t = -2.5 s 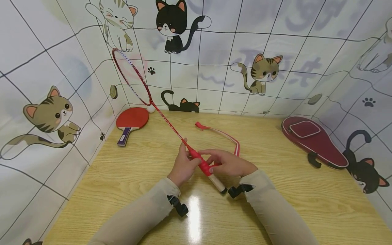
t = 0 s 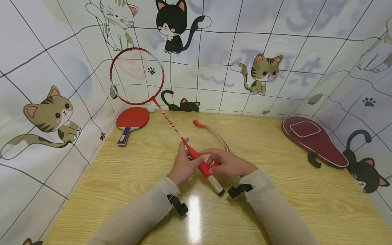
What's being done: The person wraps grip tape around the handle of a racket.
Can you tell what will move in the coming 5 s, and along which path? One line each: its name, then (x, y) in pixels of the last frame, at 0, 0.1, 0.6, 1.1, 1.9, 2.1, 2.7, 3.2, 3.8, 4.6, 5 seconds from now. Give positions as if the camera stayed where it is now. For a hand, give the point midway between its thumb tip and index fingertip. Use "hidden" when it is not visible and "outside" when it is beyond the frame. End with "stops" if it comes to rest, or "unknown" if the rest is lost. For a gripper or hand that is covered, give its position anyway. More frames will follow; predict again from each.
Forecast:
red grip tape: (224, 142) (224, 142) (224, 142) (223, 142) (221, 142) (220, 142) (220, 142) (219, 142) (217, 143) stops

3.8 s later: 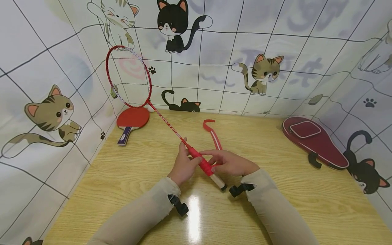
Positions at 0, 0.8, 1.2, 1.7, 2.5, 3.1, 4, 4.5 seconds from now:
red grip tape: (217, 143) (216, 143) (215, 143) (214, 143) (212, 144) (212, 144) (210, 145) (208, 145)

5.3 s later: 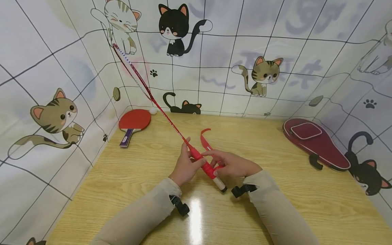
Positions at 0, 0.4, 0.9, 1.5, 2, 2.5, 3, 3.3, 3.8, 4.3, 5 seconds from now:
red grip tape: (208, 148) (208, 147) (208, 147) (207, 147) (207, 148) (209, 149) (208, 150) (208, 150) (208, 153) (210, 158) (211, 159)

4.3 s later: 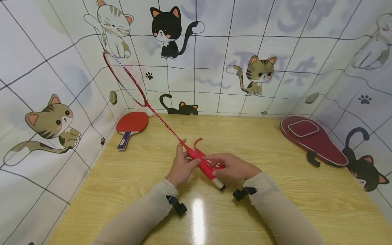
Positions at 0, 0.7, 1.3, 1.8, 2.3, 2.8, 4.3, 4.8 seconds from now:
red grip tape: (206, 158) (207, 159) (208, 161) (208, 161) (207, 162) (208, 165) (211, 170) (211, 171)

